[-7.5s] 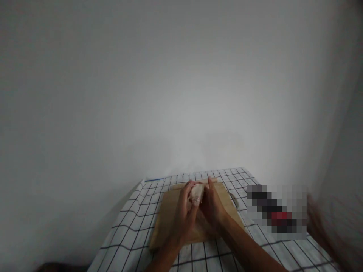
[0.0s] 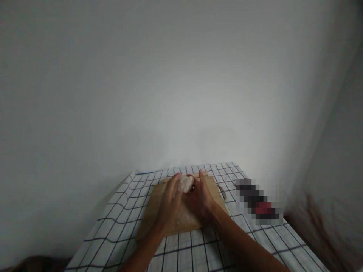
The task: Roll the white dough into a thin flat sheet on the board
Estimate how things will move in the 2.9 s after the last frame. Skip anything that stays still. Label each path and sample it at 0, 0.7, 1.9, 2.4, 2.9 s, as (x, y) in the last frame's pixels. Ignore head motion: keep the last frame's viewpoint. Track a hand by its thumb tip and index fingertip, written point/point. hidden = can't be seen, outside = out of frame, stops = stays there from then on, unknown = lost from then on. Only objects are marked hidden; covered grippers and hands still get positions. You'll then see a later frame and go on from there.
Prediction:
white dough: (186, 184) (173, 184) (163, 176) (172, 167) (177, 161)
left hand: (182, 185)/(182, 175) (177, 169)/(178, 174) (170, 149)/(174, 135) (179, 131)/(181, 144) (175, 136)/(182, 136)
right hand: (199, 170)/(188, 179) (194, 172)/(188, 178) (168, 141)/(151, 135) (174, 136)/(169, 144) (184, 133)/(177, 128)

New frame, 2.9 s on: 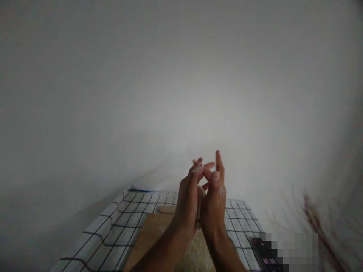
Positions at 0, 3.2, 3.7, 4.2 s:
white dough: (200, 206) (210, 212) stops
left hand: (200, 166)/(206, 166) (220, 185)/(221, 169) (223, 182)/(227, 201) (211, 174)/(213, 168)
right hand: (218, 170)/(205, 156) (229, 172)/(203, 157) (223, 199)/(180, 205) (238, 168)/(222, 151)

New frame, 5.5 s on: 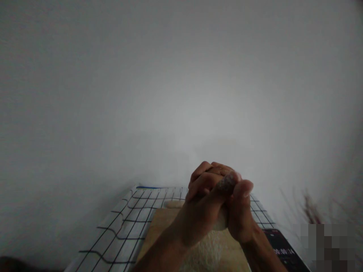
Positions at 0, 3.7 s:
white dough: (220, 219) (218, 196)
left hand: (234, 171)/(242, 187) (216, 163)/(215, 176)
right hand: (247, 182)/(186, 200) (236, 164)/(213, 157)

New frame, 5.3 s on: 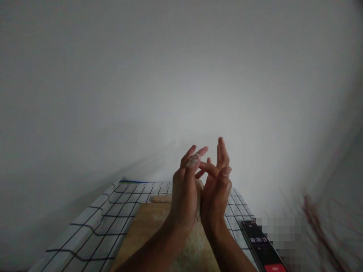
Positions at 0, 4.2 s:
white dough: (199, 198) (190, 186)
left hand: (197, 156)/(206, 155) (179, 157)/(195, 164)
right hand: (228, 167)/(195, 153) (234, 153)/(209, 141)

